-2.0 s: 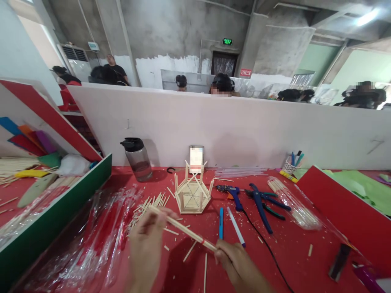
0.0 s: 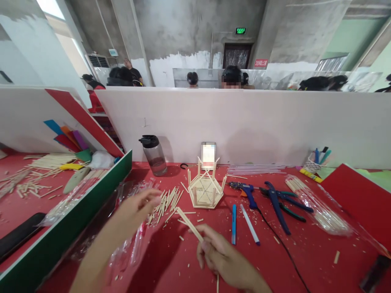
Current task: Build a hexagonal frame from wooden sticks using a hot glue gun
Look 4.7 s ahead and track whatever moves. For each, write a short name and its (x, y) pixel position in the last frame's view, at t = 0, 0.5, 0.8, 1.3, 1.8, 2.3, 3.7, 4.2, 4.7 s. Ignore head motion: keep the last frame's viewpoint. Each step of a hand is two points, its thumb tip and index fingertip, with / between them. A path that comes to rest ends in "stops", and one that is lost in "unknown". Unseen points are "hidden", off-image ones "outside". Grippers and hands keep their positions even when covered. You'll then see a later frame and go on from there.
long wooden stick: (197, 232) (161, 208) (191, 197) (217, 166) (219, 173) (219, 174) (221, 175) stops
long wooden stick: (195, 233) (197, 236) (178, 245) (174, 221) stops
left hand: (160, 201)/(161, 197) (143, 189)/(141, 182) (164, 180)/(164, 177) (207, 158)/(208, 158) (204, 174)/(203, 182) (205, 175)/(204, 185) (200, 185)/(204, 176) (195, 178)/(195, 180) (187, 161)/(188, 159)
right hand: (200, 240)/(189, 236) (199, 243)/(191, 244) (188, 260)/(182, 237) (223, 168)/(214, 165) (226, 171)/(220, 173) stops

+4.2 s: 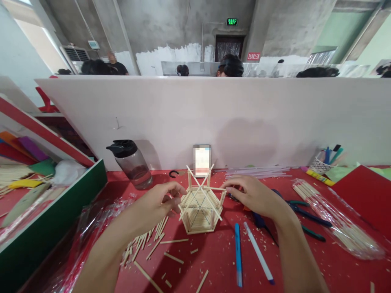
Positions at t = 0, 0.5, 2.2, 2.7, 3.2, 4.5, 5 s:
left hand: (185, 198)/(185, 198) (171, 177)/(175, 173) (184, 173)/(182, 182) unknown

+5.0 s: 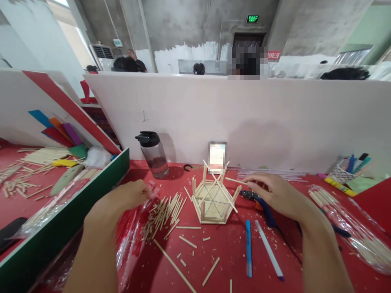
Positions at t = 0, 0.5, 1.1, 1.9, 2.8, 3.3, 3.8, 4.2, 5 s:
hexagonal wooden stick frame: (213, 200) (213, 200) (213, 200) (220, 201) (221, 202) (222, 202) (219, 201) (216, 202) (216, 202)
long wooden stick: (243, 183) (244, 178) (245, 175) (251, 172) (247, 175) (246, 179) (239, 183) stops
right hand: (248, 183)/(239, 183) (240, 180)/(236, 183) (237, 177)/(230, 177) (247, 174)/(240, 179) (244, 177)/(240, 184) (239, 183)/(236, 188) (243, 183)/(240, 193) (240, 184)/(234, 190) (239, 185)/(233, 191)

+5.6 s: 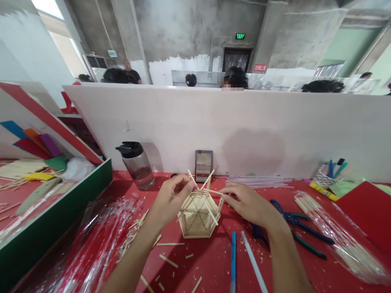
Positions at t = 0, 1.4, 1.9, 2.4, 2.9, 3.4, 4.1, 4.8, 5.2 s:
long wooden stick: (219, 194) (215, 158) (214, 157) (226, 152) (209, 181) (210, 180) (209, 181) (209, 182) (220, 175)
right hand: (222, 194)/(216, 200) (209, 167)/(214, 166) (209, 163)/(215, 165) (217, 156)/(222, 162) (207, 187)/(201, 185) (205, 187)/(199, 185) (203, 188)/(197, 187) (206, 189)/(199, 179) (216, 181)/(208, 178)

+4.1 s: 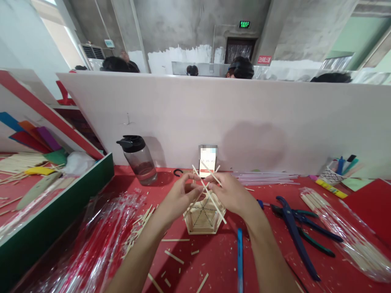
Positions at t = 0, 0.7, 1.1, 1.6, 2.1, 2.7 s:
long wooden stick: (214, 177) (216, 179) (227, 172) (210, 184) (154, 211) (162, 240)
left hand: (207, 187)/(201, 182) (173, 174)/(173, 173) (147, 172)/(146, 172) (151, 185)/(151, 183) (136, 191)/(151, 185) (128, 198)/(127, 207)
right hand: (209, 185)/(202, 183) (213, 186)/(204, 175) (224, 178)/(214, 174) (194, 195)/(187, 181) (132, 217)/(135, 210) (149, 218)/(150, 222)

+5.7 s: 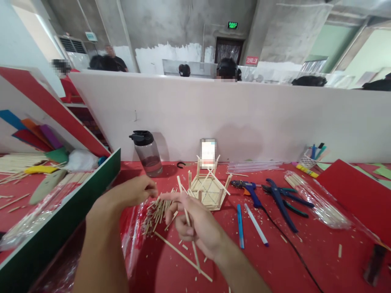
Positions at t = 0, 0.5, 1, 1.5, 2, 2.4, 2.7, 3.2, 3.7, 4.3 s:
long wooden stick: (189, 223) (238, 164) (228, 171) (227, 174) (227, 174) (225, 174) (226, 176) (226, 178) stops
left hand: (156, 192)/(152, 199) (150, 192)/(154, 191) unknown
right hand: (179, 194)/(162, 195) (239, 166)/(228, 160) (233, 169)/(227, 173) (231, 171)/(226, 175) (231, 172)/(224, 175) (228, 173)/(220, 176) (232, 176)/(219, 176) (230, 178)/(221, 178) stops

